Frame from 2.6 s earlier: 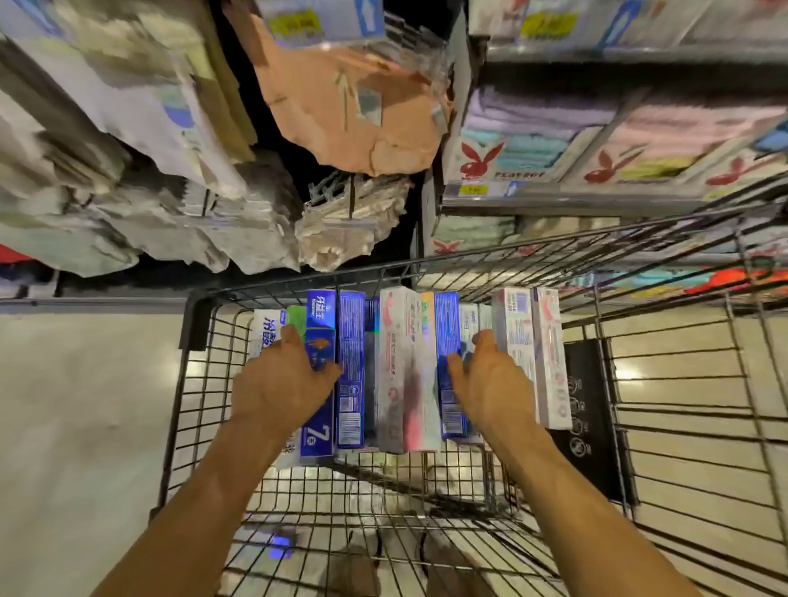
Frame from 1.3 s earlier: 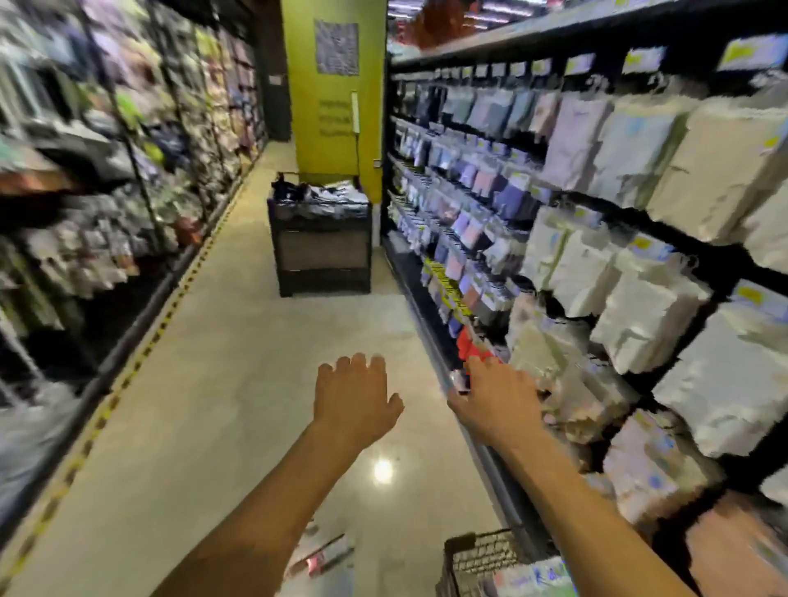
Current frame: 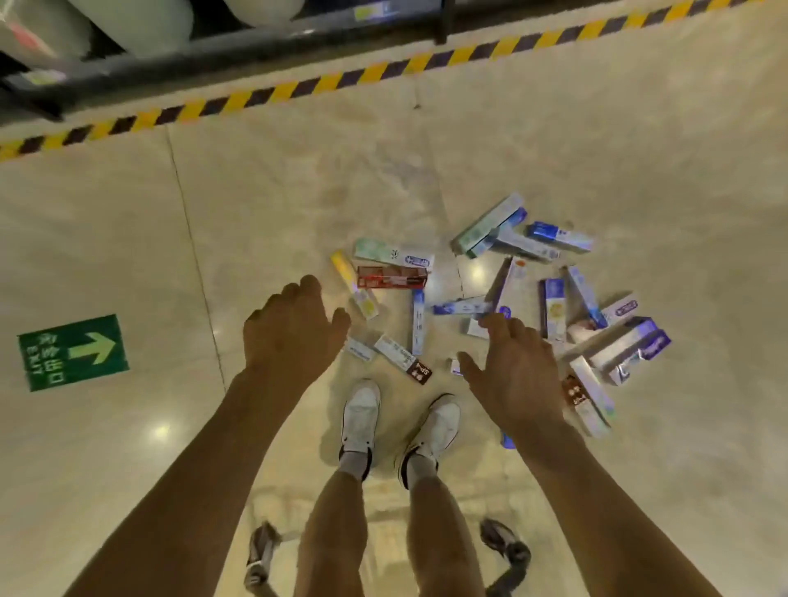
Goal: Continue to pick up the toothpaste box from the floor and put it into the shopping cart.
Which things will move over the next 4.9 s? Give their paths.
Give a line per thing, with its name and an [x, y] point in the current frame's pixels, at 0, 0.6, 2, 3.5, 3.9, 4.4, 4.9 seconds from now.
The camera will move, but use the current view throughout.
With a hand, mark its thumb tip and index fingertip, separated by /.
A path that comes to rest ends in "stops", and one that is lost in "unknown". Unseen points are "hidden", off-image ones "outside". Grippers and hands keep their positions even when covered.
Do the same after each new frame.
blue and white toothpaste box with black lettering: [358, 350] [345, 341] hidden hidden hidden outside outside
white and maroon SP-4 toothpaste box: [403, 358] [386, 350] hidden hidden hidden outside outside
left hand: [344, 308]/[316, 295] [351, 335]/[334, 348] unknown
right hand: [460, 358]/[483, 330] [389, 371]/[397, 347] unknown

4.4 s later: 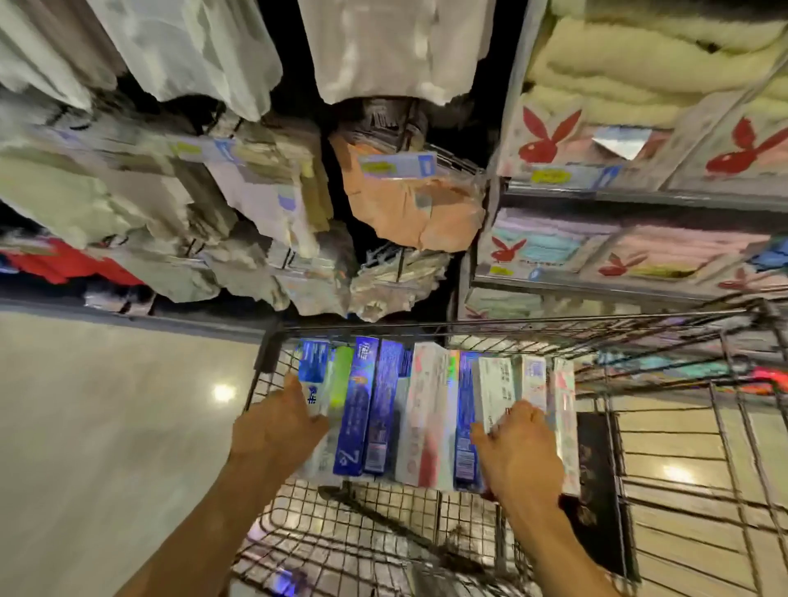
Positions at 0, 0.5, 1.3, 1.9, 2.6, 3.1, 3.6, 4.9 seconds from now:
blue and white toothpaste box with black lettering: [313, 382] [334, 390] [335, 400] [336, 408] stops
white and maroon SP-4 toothpaste box: [496, 398] [487, 389] [502, 422] stops
left hand: [322, 406]/[296, 383] [344, 396]/[326, 378] [386, 389]/[366, 366] [212, 28]/outside unknown
right hand: [474, 420]/[508, 422] [463, 404]/[490, 408] [537, 378]/[563, 359] outside unknown

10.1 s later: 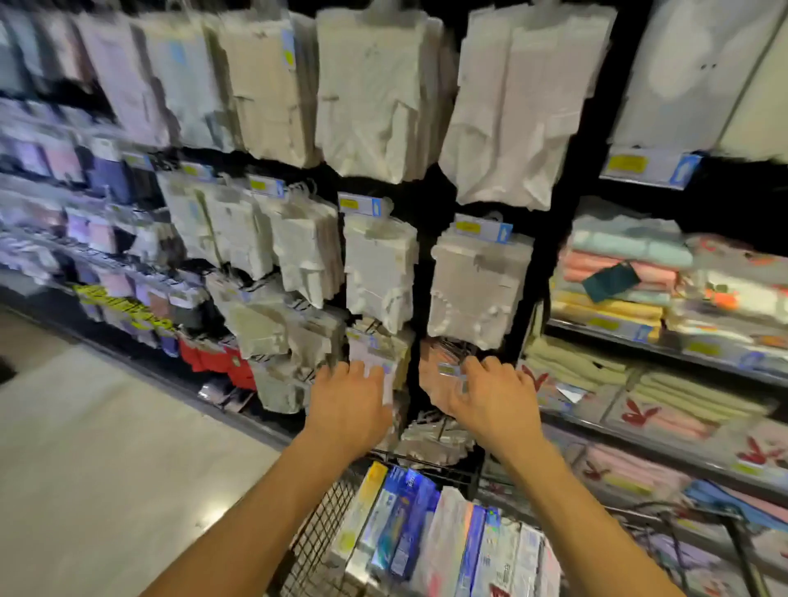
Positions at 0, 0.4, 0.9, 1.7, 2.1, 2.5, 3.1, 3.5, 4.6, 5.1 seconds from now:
green and silver toothpaste box: outside outside outside outside outside outside outside outside [229, 527] [354, 487]
light blue and white toothpaste box: outside outside outside outside outside outside outside outside [317, 557] [488, 556]
left hand: [387, 401]/[374, 375] [85, 532]/[45, 498] unknown
right hand: [451, 389]/[468, 376] [174, 471]/[199, 425] outside outside outside outside outside outside outside/[338, 567] [470, 577]/[507, 571]

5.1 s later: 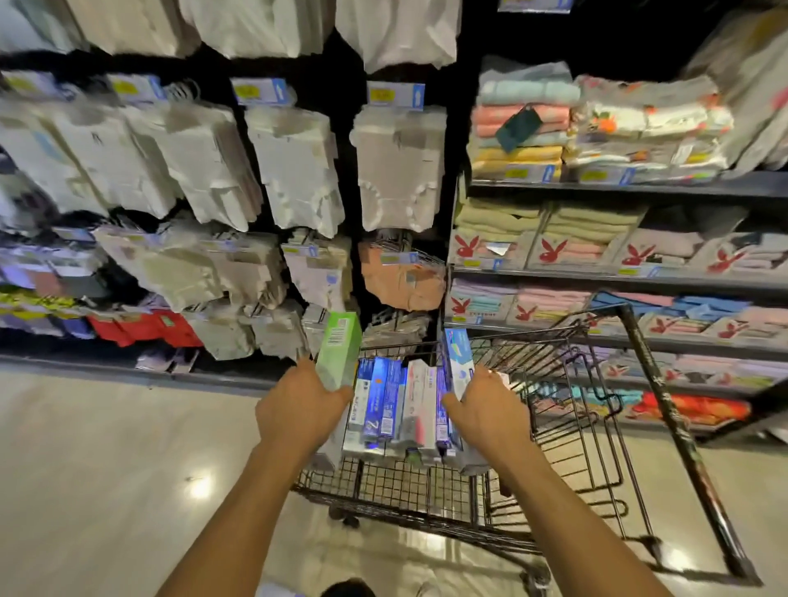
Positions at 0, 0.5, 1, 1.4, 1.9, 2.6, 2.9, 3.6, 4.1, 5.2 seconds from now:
green and silver toothpaste box: [335, 369] [317, 346] [326, 378] [329, 389] [328, 391] stops
light blue and white toothpaste box: [459, 372] [417, 344] [403, 373] [403, 377] [406, 393] stops
dark blue and silver toothpaste box: outside outside outside outside outside outside outside outside outside [212, 592]
left hand: [353, 383]/[320, 380] [324, 358]/[301, 356] [334, 386]/[313, 384] [333, 400]/[318, 390] [336, 350]/[331, 343] [128, 371]/[106, 368] outside outside outside outside
right hand: [449, 389]/[476, 378] [410, 364]/[432, 364] [394, 388]/[413, 388] [391, 392]/[413, 383] [396, 341]/[413, 332] [204, 310]/[218, 292] outside outside outside/[247, 590] outside/[221, 575]

